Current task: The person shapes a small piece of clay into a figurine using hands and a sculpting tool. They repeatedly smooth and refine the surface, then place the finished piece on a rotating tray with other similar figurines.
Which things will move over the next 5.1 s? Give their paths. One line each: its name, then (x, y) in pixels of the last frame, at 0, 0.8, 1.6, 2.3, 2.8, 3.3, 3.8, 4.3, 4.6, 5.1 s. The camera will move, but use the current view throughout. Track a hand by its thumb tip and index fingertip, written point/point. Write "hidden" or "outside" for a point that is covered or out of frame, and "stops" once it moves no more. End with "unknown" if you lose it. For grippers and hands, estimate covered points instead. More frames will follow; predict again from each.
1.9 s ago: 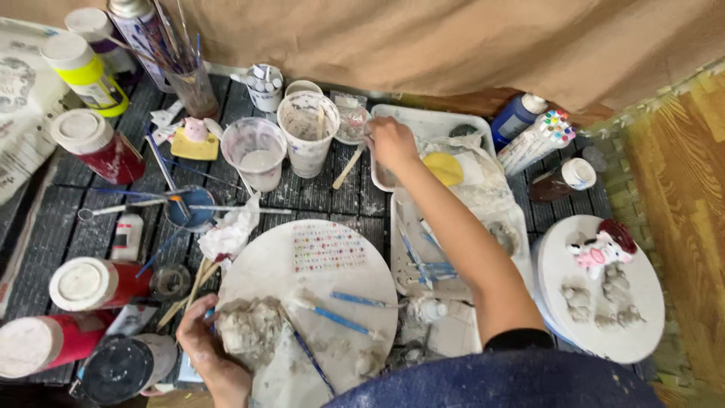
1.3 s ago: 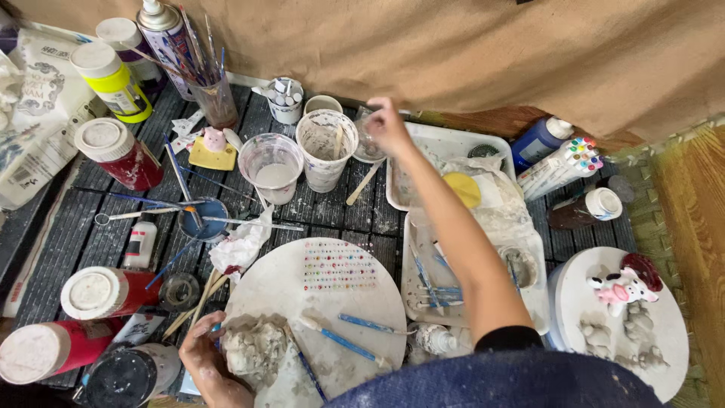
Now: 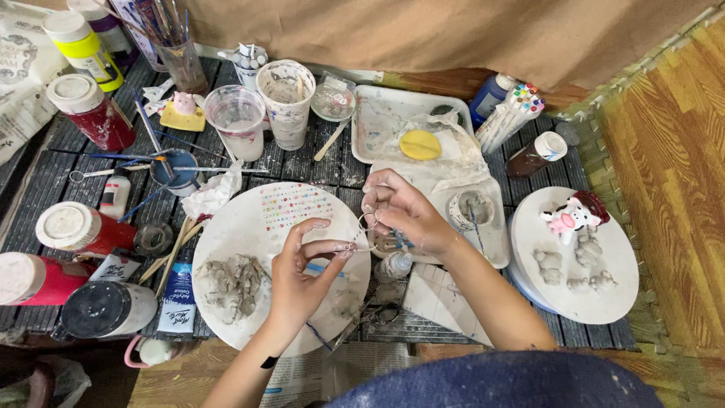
large lump of grey clay: (234, 286) (232, 283) (227, 285) (221, 287) (214, 304) stops
thin rubber band: (365, 224) hidden hidden (217, 348) (197, 351) (179, 354) (161, 356) (168, 349) (167, 379) (199, 326)
left hand: (345, 255)/(327, 223) (222, 293)/(223, 287) (124, 300)/(118, 279) (227, 331)/(243, 298) (155, 334)/(165, 290) (168, 322)/(186, 278) (132, 361)/(145, 305) (140, 351)/(155, 296) (136, 387)/(138, 318) (171, 302)/(213, 240)
right hand: (377, 214)/(367, 188) (281, 280)/(272, 252) (177, 299)/(197, 292) (293, 288)/(291, 278) (236, 287)/(224, 262) (242, 280)/(222, 266) (172, 309)/(184, 293) (166, 307)/(187, 304) (217, 298)/(216, 251) (282, 290)/(281, 279)

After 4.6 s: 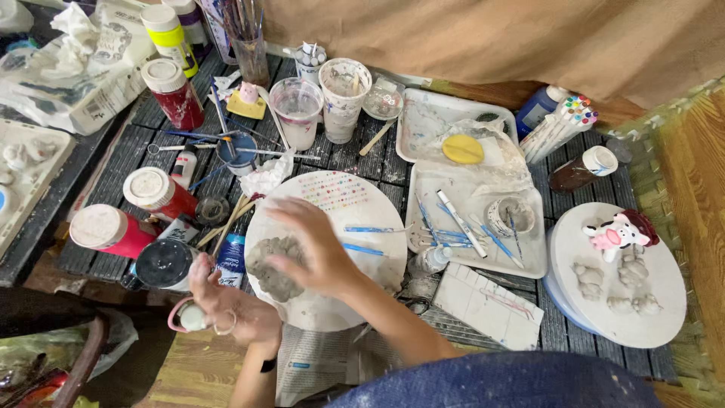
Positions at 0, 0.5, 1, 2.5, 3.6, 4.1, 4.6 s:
thin rubber band: (224, 322) (257, 278) (288, 283) (335, 305) (340, 315) (343, 316) (356, 316)
small piece of grey clay: hidden hidden hidden (353, 289) (359, 301) (363, 297) (368, 300)
left hand: (201, 323)/(205, 265) (237, 253)/(275, 205) (274, 256)/(314, 210) (346, 289)/(338, 280) (352, 299)/(344, 290) (356, 305)/(351, 292) (370, 299)/(370, 294)
right hand: (271, 259)/(275, 216) (328, 261)/(329, 250) (319, 294)/(325, 281) (358, 293)/(382, 272) (363, 301)/(376, 273) (366, 302)/(377, 278) (422, 267)/(444, 244)

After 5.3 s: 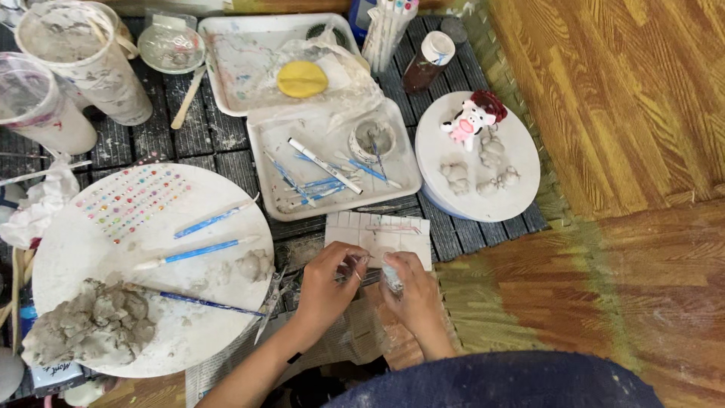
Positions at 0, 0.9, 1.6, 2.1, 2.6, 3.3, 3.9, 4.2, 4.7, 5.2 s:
thin rubber band: (357, 274) (283, 293) (297, 304) (297, 304) (282, 305) (292, 308) (286, 310) (277, 310) (282, 318) (277, 318)
small piece of grey clay: (360, 262) (289, 272) (313, 277) (314, 278) (300, 279) (304, 283) (295, 284) (296, 282) (299, 286) (298, 289)
small clay-smeared spray bottle: (392, 275) (297, 218) (300, 237) stops
left hand: (364, 263)/(363, 255) (291, 269)/(286, 262) (306, 284)/(304, 274) (308, 284)/(303, 276) (288, 281)/(286, 274) (296, 290)/(294, 278) (290, 287)/(288, 276) (282, 285)/(281, 276) (289, 294)/(286, 286) (285, 293)/(281, 285)
right hand: (382, 281)/(385, 256) (283, 232)/(294, 192) (317, 280)/(322, 272) (322, 281)/(321, 276) (320, 278)/(314, 274) (311, 279)/(313, 274) (313, 277)/(319, 272) (313, 281)/(314, 271) (305, 284)/(305, 281) (309, 294)/(322, 262)

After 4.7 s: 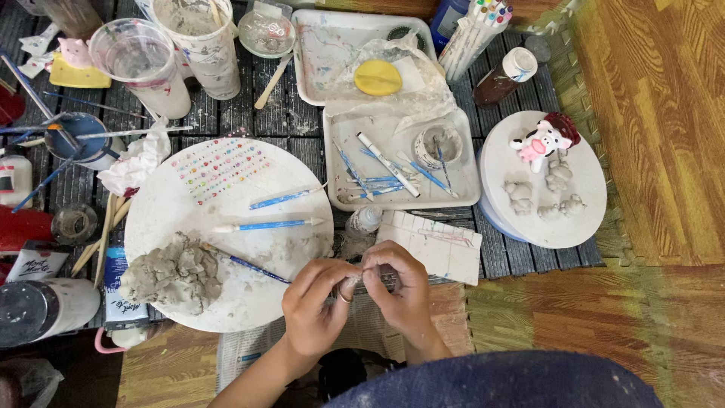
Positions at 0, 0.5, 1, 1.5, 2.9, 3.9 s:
small piece of grey clay: (361, 270) (360, 272) (362, 272) (362, 275) (357, 284) (360, 286)
left hand: (353, 275)/(353, 267) (348, 274)/(348, 266) (350, 280)/(350, 265) (352, 290)/(349, 267) (350, 290)/(335, 269) (349, 288)/(315, 305)
right hand: (364, 270)/(365, 267) (367, 280)/(384, 252) (373, 273)/(387, 247) (375, 275)/(385, 252) (362, 289)/(374, 260) (367, 290)/(391, 265)

